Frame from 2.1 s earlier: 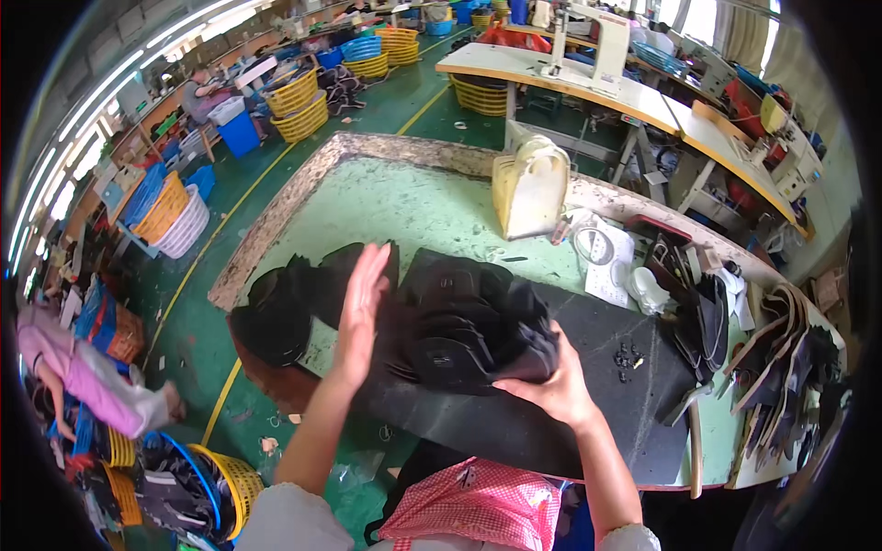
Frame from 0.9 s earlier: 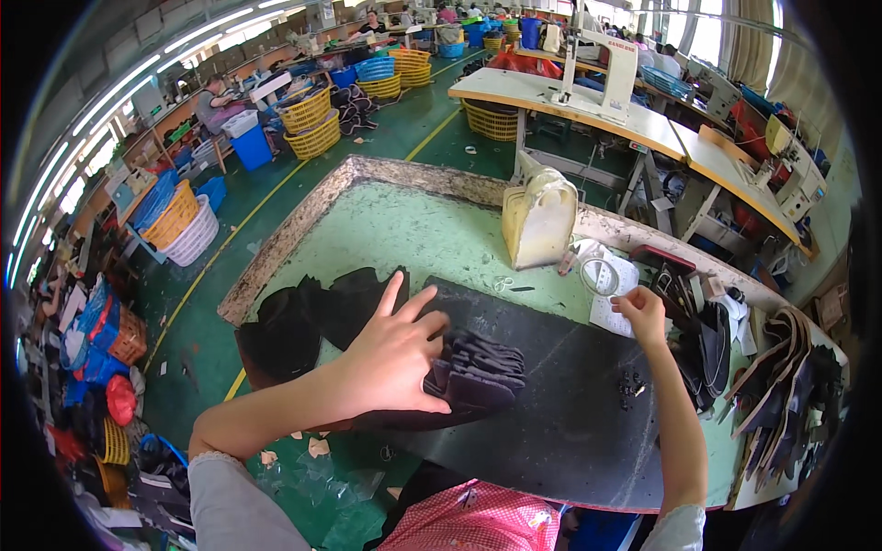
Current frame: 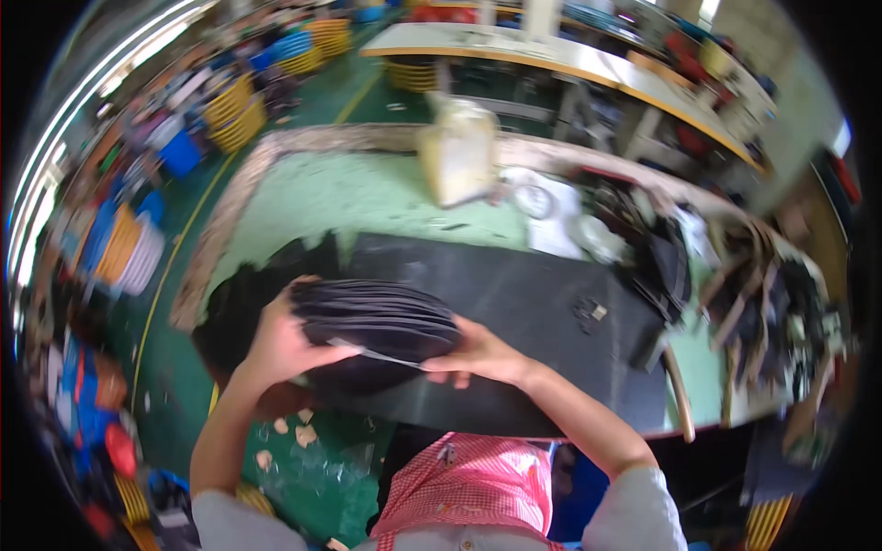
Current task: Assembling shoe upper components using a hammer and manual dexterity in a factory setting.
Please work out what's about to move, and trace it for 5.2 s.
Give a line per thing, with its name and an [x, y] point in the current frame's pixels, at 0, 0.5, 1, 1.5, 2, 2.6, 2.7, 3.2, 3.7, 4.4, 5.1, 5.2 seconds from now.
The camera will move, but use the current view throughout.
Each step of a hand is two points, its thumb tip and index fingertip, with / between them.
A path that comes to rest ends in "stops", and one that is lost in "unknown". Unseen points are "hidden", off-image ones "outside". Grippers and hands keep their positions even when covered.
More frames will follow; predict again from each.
thick stack of black shoe uppers: [375, 328] [593, 306] [701, 261] stops
white elastic band: [379, 355] [550, 296] [711, 269] stops
black leather shoe upper: [303, 266] [303, 266] [303, 266] [328, 227] [479, 304] [481, 327] [481, 327] [481, 327] [485, 332] [503, 365] [489, 390] [488, 395]
small metal buckle: hidden hidden hidden hidden [586, 314] [507, 394] [509, 396] [500, 412] [479, 373] [520, 355] [508, 356] [507, 358]
left hand: [353, 348]/[343, 309] [353, 300]/[358, 259] [259, 316]/[273, 318] [304, 232]/[314, 228] [444, 334]/[449, 296] [495, 399]/[494, 394] [495, 404]/[495, 398] [493, 406]/[497, 411] [475, 324]/[462, 280] [496, 354]/[499, 343] [494, 356]/[492, 346] [492, 355]/[489, 347]
right hand: [427, 369]/[419, 328] [600, 321]/[596, 308] [710, 279]/[696, 274] [618, 324]/[615, 320] [587, 324]/[587, 317] [514, 402]/[508, 390] [511, 411]/[510, 398] [500, 421]/[502, 409] [482, 382]/[480, 364] [514, 368]/[524, 355] [503, 362]/[523, 319] [507, 367]/[517, 328]

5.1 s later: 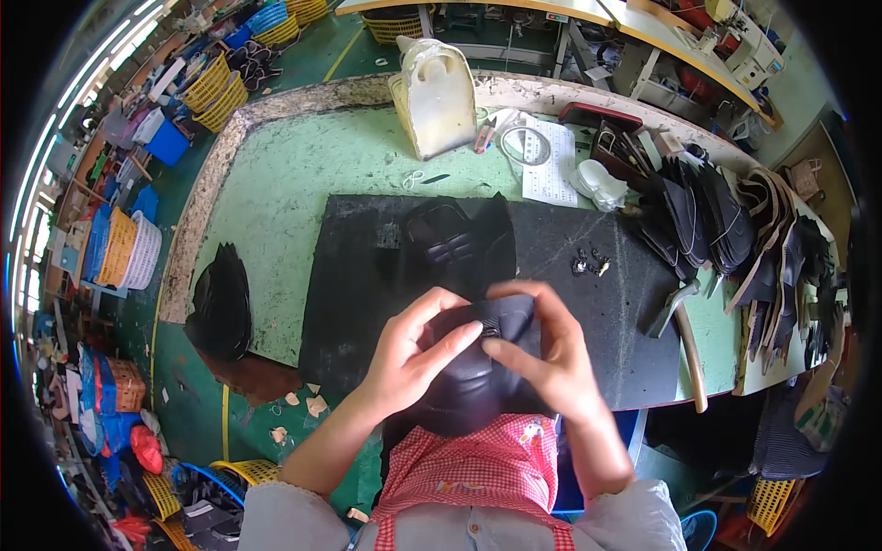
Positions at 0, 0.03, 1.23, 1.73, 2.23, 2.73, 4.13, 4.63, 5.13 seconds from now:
black leather shoe upper: [471, 369] [471, 375] [474, 414] [432, 399] [351, 334] stops
black leather shoe upper: [451, 248] [451, 248] [451, 248] [451, 248] [472, 266] [507, 347] [500, 377] [502, 385] [492, 412]
small metal buckle: [491, 331] [490, 333] hidden hidden hidden [356, 292] stops
small metal buckle: hidden hidden hidden hidden [597, 271] [515, 363] stops
left hand: [476, 329]/[474, 316] [474, 328]/[472, 318] [486, 372]/[488, 362] [413, 343]/[409, 332] [440, 248]/[436, 200] [504, 369]/[502, 357] [502, 323]/[500, 328] [508, 347]/[512, 346] [500, 356]/[506, 346]
right hand: [486, 336]/[509, 284] [491, 342]/[503, 294] [488, 376]/[487, 360] [485, 348]/[491, 331] [601, 281]/[604, 272] [520, 369]/[522, 356] [528, 364]/[532, 356] [520, 373]/[532, 357] [510, 383]/[526, 358]

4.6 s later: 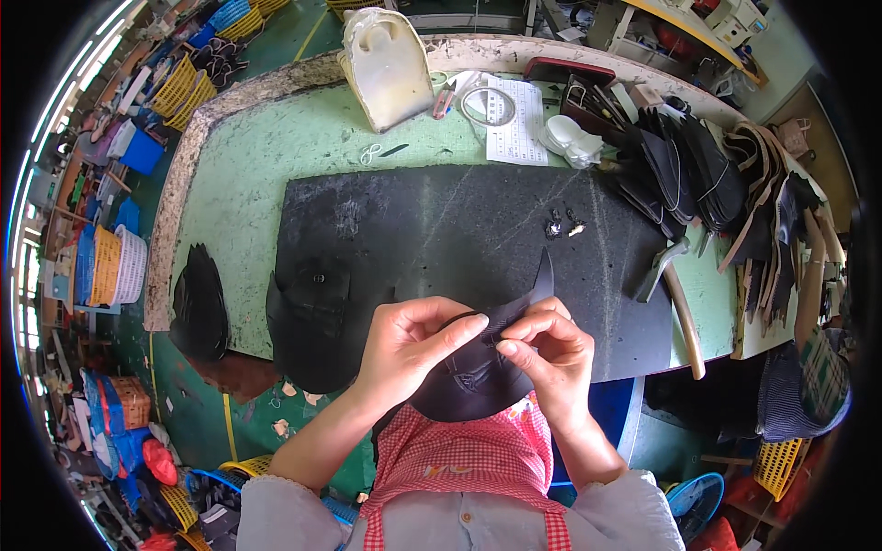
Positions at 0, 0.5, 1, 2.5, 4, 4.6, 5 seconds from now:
black leather shoe upper: [317, 324] [317, 324] [317, 324] [340, 253] [392, 259] [396, 304] [454, 319]
black leather shoe upper: [473, 365] [465, 395] [463, 387] [355, 255] [401, 256] [399, 311] [456, 324]
white elastic band: hidden hidden hidden [450, 170] [472, 272] [394, 299] [436, 335]
left hand: [475, 323]/[481, 321] [467, 334]/[474, 323] [459, 372]/[477, 349] [308, 271]/[300, 229] [347, 266]/[333, 231] [328, 289]/[327, 279] [421, 352]/[426, 306]
right hand: [492, 350]/[504, 333] [482, 363]/[497, 333] [479, 369]/[484, 349] [448, 170]/[424, 163] [431, 298]/[423, 231] [458, 332]/[444, 301] [466, 327]/[455, 302]

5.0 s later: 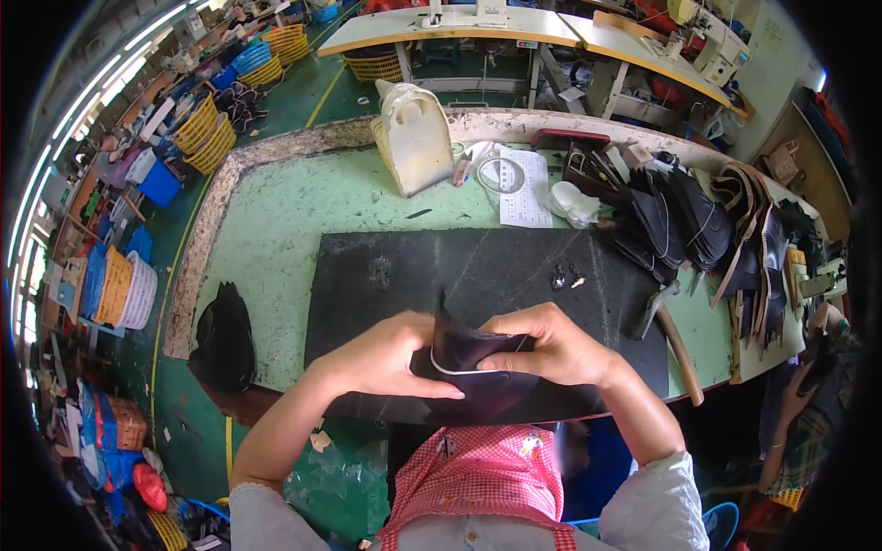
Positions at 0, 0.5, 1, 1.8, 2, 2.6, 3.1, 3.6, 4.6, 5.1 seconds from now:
black leather shoe upper: [475, 358] [449, 322] [446, 314] [421, 317] [401, 310] [410, 301] [424, 301] [466, 306] [659, 214] [659, 214]
black leather shoe upper: [478, 361] [451, 320] [447, 312] [424, 320] [404, 313] [413, 303] [427, 304] [472, 308] hidden hidden
white elastic band: [462, 371] [456, 288] [452, 321] [437, 298] [419, 285] [428, 305] [423, 324] [469, 310] [659, 214] [659, 214]
stack of black leather shoe uppers: [223, 340] [223, 340] [223, 340] [223, 340] [223, 340] [223, 340] [223, 340] [223, 340] [233, 309] [433, 291]
left hand: [448, 386]/[452, 347] [416, 305]/[406, 273] [453, 342]/[454, 300] [377, 290]/[382, 257] [361, 276]/[366, 247] [380, 275]/[374, 261] [381, 298]/[378, 294] [343, 317]/[342, 304] [216, 323]/[219, 314] [391, 290]/[362, 249]
right hand: [488, 362]/[478, 342] [542, 327]/[529, 310] [503, 311]/[503, 292] [522, 323]/[524, 310] [501, 341]/[500, 328] [499, 365]/[493, 344] [513, 304]/[510, 263] [528, 295]/[527, 270] [494, 383]/[485, 368] [585, 290]/[589, 286]

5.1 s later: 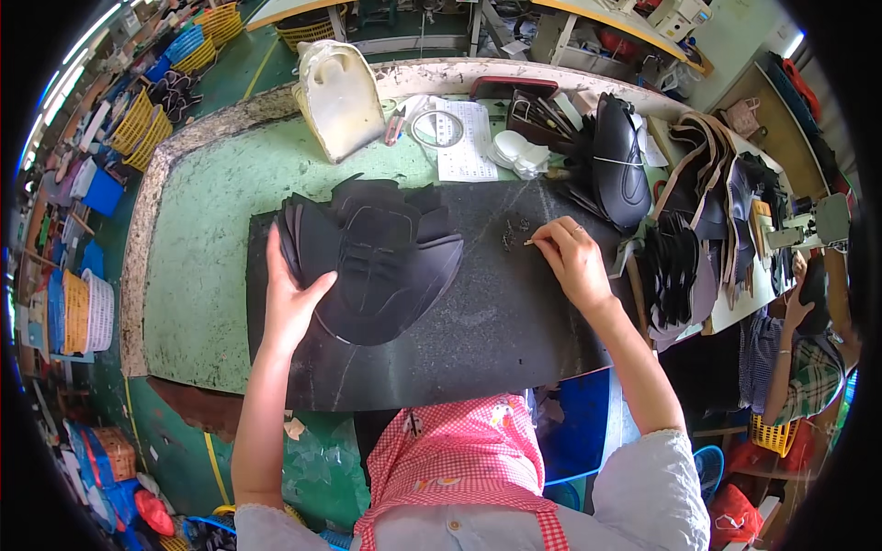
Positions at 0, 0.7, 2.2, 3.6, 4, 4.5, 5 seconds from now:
black leather shoe upper: hidden hidden [388, 348] [406, 366] [403, 369] [402, 366] [407, 377]
small metal buckle: hidden hidden [445, 408] [412, 349] [413, 353] [413, 357] [412, 349]
left hand: [327, 268]/[292, 226] [389, 305]/[371, 252] [434, 405]/[436, 398] [372, 331]/[382, 324] [383, 342]/[391, 329] [374, 340]/[384, 329] [392, 356]/[395, 340]
right hand: [540, 245]/[544, 240] [528, 283]/[527, 273] [447, 409]/[444, 399] [420, 356]/[418, 341] [417, 359]/[418, 343] [418, 365]/[422, 348] [422, 354]/[427, 338]

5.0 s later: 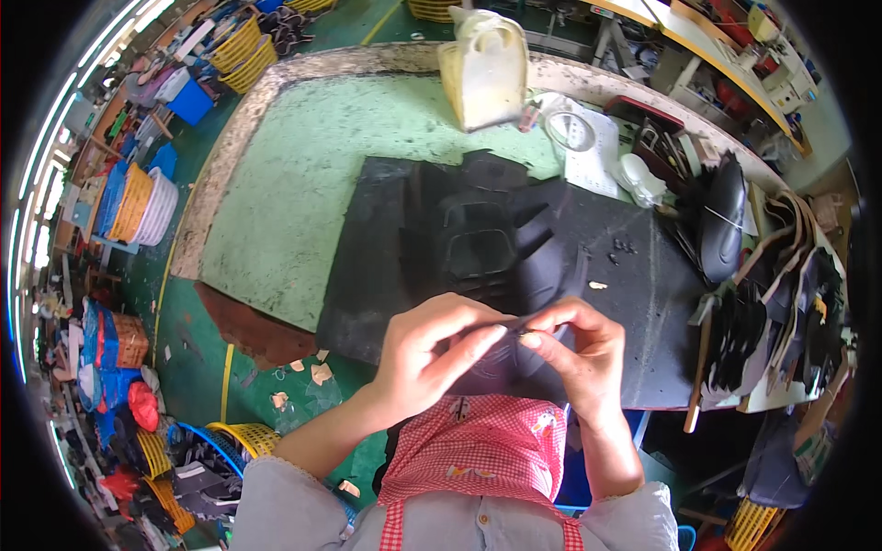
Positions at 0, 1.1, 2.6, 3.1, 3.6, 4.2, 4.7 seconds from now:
black leather shoe upper: [503, 358] [468, 408] [447, 410] [330, 274] stops
black leather shoe upper: hidden hidden hidden [498, 302] [498, 368] stops
small metal buckle: [520, 332] hidden hidden hidden [318, 231] [318, 231] hidden
small metal buckle: hidden hidden hidden [591, 245] [526, 328] [521, 358] [510, 330]
left hand: [497, 333]/[505, 319] [492, 386]/[521, 369] [443, 330]/[443, 334] [467, 303]/[477, 277] [514, 329]/[516, 325] [517, 347]/[521, 358] [504, 323]/[506, 312]
right hand: [521, 340]/[531, 327] [512, 370]/[532, 354] [485, 362]/[476, 341] [598, 255]/[595, 246] [531, 335]/[533, 322] [521, 369]/[525, 351] [507, 337]/[515, 329]

